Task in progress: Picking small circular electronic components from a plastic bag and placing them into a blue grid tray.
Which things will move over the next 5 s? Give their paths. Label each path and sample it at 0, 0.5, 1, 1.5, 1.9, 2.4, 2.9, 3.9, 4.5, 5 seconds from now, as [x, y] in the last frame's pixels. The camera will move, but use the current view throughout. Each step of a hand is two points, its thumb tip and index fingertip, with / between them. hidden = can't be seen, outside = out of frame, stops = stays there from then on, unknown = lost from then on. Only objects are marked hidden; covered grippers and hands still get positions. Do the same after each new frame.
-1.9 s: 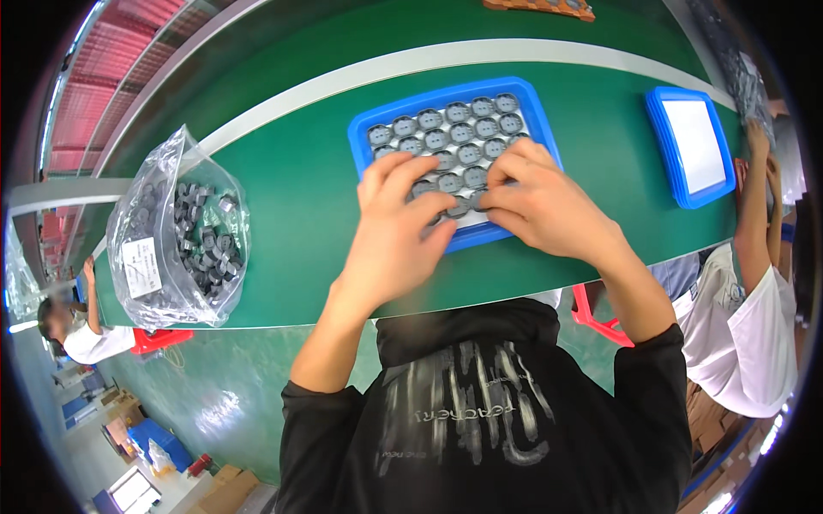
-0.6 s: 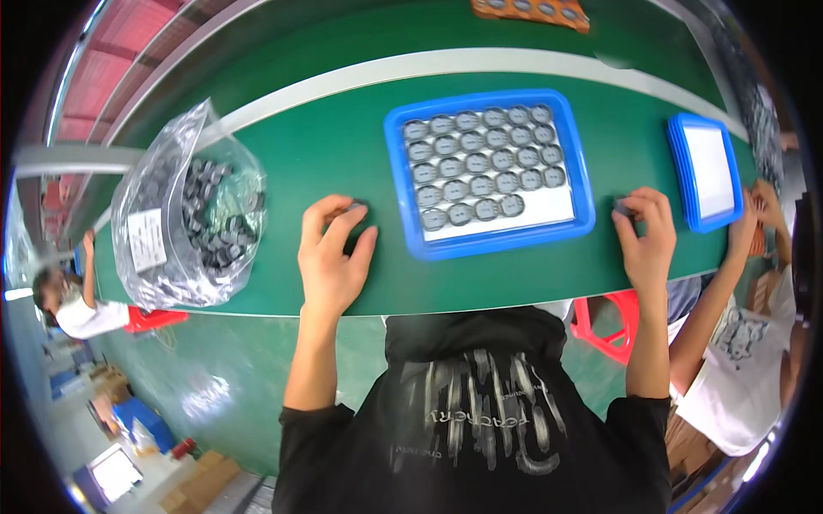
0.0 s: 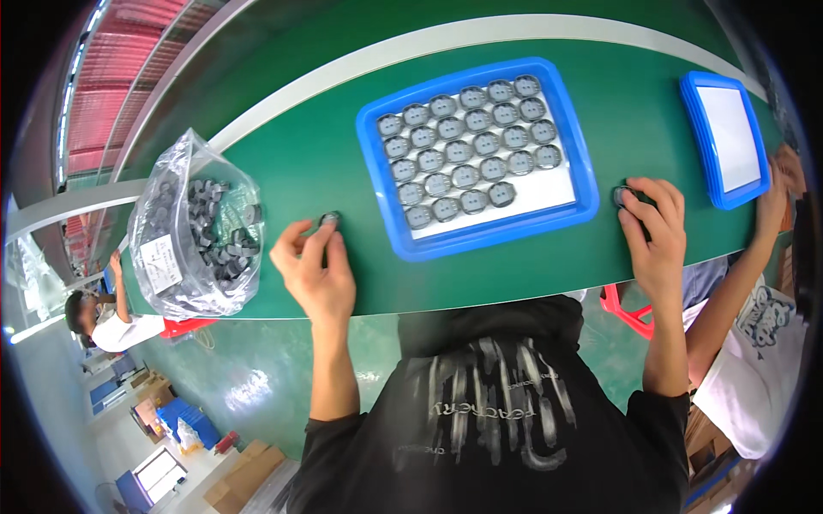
blue plastic tray with white liner: [477, 158] [477, 158] [477, 158] [477, 158] [469, 155] [304, 74] [234, 77] [208, 78] stops
blue plastic tray with white liner: [729, 137] [729, 137] [729, 137] [729, 137] [729, 137] [721, 147] [725, 149] [751, 115] [525, 159] [535, 176]
small round gray component: [329, 221] [470, 216] [524, 182] [512, 186] [512, 186] [336, 89] [257, 82] [236, 82] hidden hidden
small round gray component: [621, 197] [575, 190] [547, 182] [538, 180] [538, 180] [361, 77] [272, 72] [249, 71] hidden hidden
handful of round gray components: hidden hidden hidden hidden hidden hidden hidden hidden [247, 193] [576, 172]
left hand: [335, 236]/[329, 225] [463, 235]/[466, 223] [523, 199]/[526, 192] [379, 201]/[356, 178] [374, 202]/[356, 169] [238, 128]/[239, 107] [196, 116]/[201, 101] [244, 175]/[202, 169] [265, 186]/[245, 180] [569, 192]/[581, 149]
right hand: [628, 212]/[627, 195] [593, 207]/[596, 197] [568, 197]/[569, 190] [560, 196]/[556, 187] [699, 100]/[692, 81] [759, 140]/[767, 142] [759, 153]/[763, 148] unknown

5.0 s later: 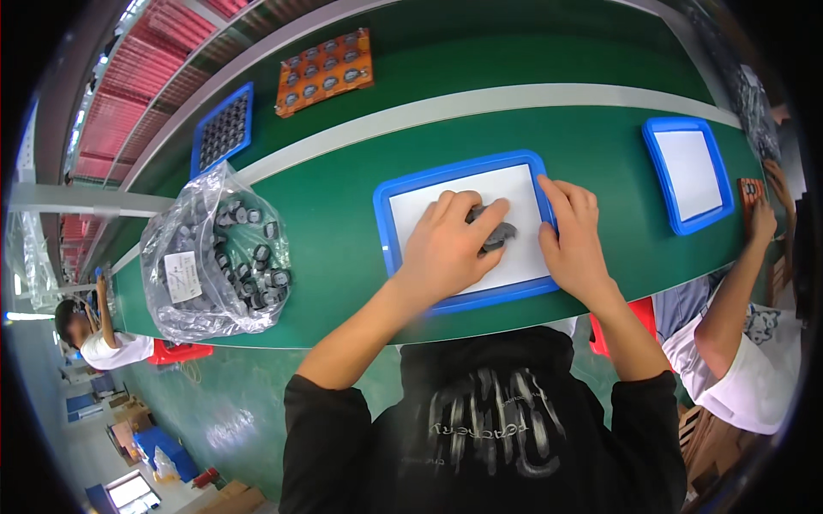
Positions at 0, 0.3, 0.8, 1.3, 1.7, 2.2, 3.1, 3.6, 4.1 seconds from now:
handful of round gray components: [490, 229] [510, 234] hidden hidden hidden hidden hidden hidden hidden
small round gray component: hidden [443, 250] [449, 219] [432, 210] [419, 202] [417, 199] hidden hidden hidden
small round gray component: hidden hidden hidden [459, 227] [454, 213] [440, 198] [437, 197] hidden hidden
small round gray component: hidden hidden hidden hidden hidden hidden hidden [491, 193] [505, 206]
left hand: [488, 245]/[494, 210] [445, 250]/[453, 215] [438, 228]/[446, 208] [424, 210]/[433, 195] [421, 204]/[426, 190] [422, 204]/[424, 190] [433, 206]/[438, 189] [461, 226]/[468, 214] [471, 216]/[469, 201]
right hand: [553, 226]/[546, 181] [547, 231]/[542, 188] [517, 237]/[497, 222] [488, 227]/[473, 206] [472, 218]/[455, 198] [460, 211]/[452, 199] [489, 237]/[478, 212] [514, 203]/[502, 186] [513, 212]/[507, 195]

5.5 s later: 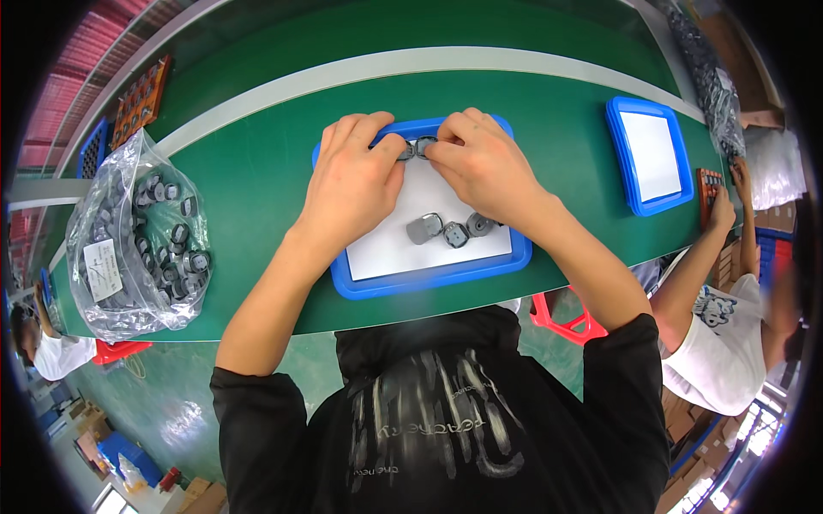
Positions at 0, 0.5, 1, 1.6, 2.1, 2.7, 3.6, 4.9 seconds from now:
small round gray component: hidden hidden [477, 153] [447, 140] stops
small round gray component: hidden hidden [482, 190] [482, 190] [478, 187] [478, 170] [470, 136] [471, 136]
small round gray component: [424, 227] [424, 227] [424, 227] [424, 227] [424, 227] [424, 227] [388, 222] [364, 216]
small round gray component: [455, 234] [455, 234] [455, 234] [455, 234] [455, 234] [455, 234] [455, 234] [392, 210]
left hand: [393, 164]/[398, 148] [399, 163]/[398, 146] [360, 143]/[354, 127] [376, 148]/[364, 114] [378, 150]/[365, 120] [369, 157]/[364, 132] [377, 239]/[380, 217] [350, 236]/[357, 216]
right hand: [437, 160]/[435, 155] [448, 160]/[440, 150] [492, 163]/[479, 147] [460, 151]/[457, 145] [483, 174]/[486, 161] [487, 182]/[486, 171] [469, 148]/[480, 144] [410, 220]/[413, 210]

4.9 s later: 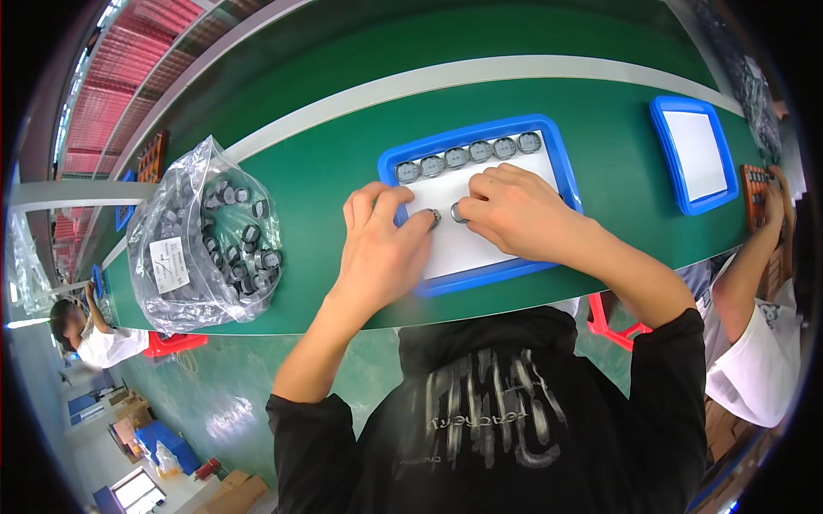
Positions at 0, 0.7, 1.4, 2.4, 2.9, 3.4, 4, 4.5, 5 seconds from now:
small round gray component: [432, 218] [416, 194] [407, 193] stops
small round gray component: [459, 212] [433, 190] stops
small round gray component: hidden hidden [490, 226] [486, 197] [470, 183] [459, 178] stops
small round gray component: hidden hidden hidden [508, 200] [519, 195] [488, 182] [483, 174] stops
small round gray component: hidden hidden hidden hidden hidden hidden [556, 226] [519, 206] [511, 200]
small round gray component: hidden hidden hidden hidden hidden hidden hidden [260, 235] [340, 241]
left hand: [419, 237]/[426, 219] [410, 208]/[414, 191] [485, 248]/[502, 236] [475, 215]/[478, 191] [464, 198]/[467, 177] [441, 203]/[441, 176] [352, 201]/[338, 178] [267, 237]/[252, 225] [343, 245]/[340, 223]
right hand: [475, 222]/[477, 213] [451, 200]/[454, 198] [537, 231]/[530, 214] [518, 210]/[507, 193] [521, 202]/[519, 193] [506, 191]/[502, 187] [526, 191]/[515, 175] [527, 220]/[523, 200] [497, 206]/[487, 180]

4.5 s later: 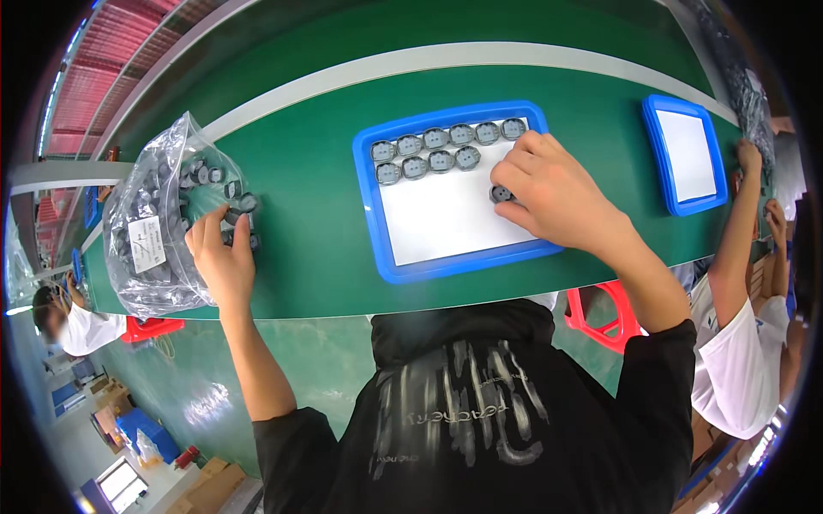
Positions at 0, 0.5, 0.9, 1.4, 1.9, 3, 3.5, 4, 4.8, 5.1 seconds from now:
small round gray component: [502, 194] [494, 187] [495, 191] [502, 183] [508, 177] [524, 164] [506, 155] [511, 160] [485, 159] [481, 149]
small round gray component: [233, 217] [313, 225] [334, 234] [332, 232] [316, 225] hidden [469, 166] [491, 163] [460, 159] [462, 151]
left hand: [240, 219]/[226, 207] [317, 228]/[314, 205] [331, 247]/[324, 226] [339, 244]/[332, 218] [327, 237]/[322, 224] [498, 200]/[489, 194] [471, 184]/[465, 182] [478, 182]/[479, 177] [451, 175]/[456, 161] [451, 169]/[460, 157]
right hand: [509, 209]/[506, 188] [479, 193]/[469, 166] [516, 212]/[501, 190] [511, 206]/[515, 195] [517, 192]/[514, 185] [539, 175]/[538, 168] [520, 168]/[515, 158] [518, 173]/[513, 165] [504, 174]/[497, 159] [495, 160]/[488, 152]

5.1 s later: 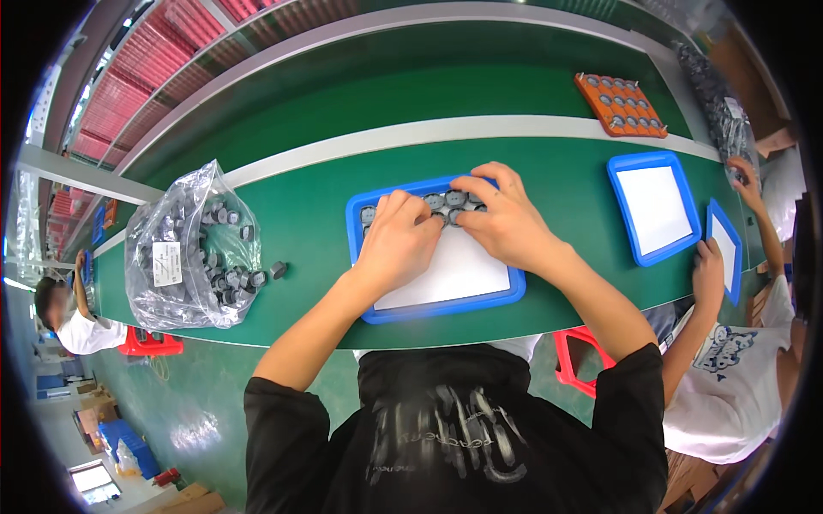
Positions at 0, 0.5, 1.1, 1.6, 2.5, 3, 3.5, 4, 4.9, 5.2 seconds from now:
small round gray component: [457, 217] [466, 217] [477, 218] stops
small round gray component: [278, 270] [278, 270] [278, 270] [261, 247] [350, 261] [421, 272] [420, 274] [414, 270] [403, 254] [390, 251]
small round gray component: hidden hidden hidden hidden [315, 253] [318, 258] [323, 259] [327, 250] [384, 254] [367, 253]
left hand: [432, 234]/[439, 224] [385, 249]/[384, 231] [267, 261]/[247, 240] [262, 271]/[253, 255] [319, 264]/[313, 241] [319, 269]/[314, 256] [327, 268]/[321, 252] [324, 262]/[322, 250] [381, 268]/[376, 263] [349, 258]/[337, 240]
right hand: [471, 226]/[464, 219] [473, 235]/[470, 217] [326, 279]/[302, 242] [284, 267]/[280, 254] [415, 271]/[416, 262] [447, 283]/[432, 271] [441, 284]/[431, 274] [433, 281]/[425, 271] [418, 266]/[407, 254] [398, 277]/[385, 257]

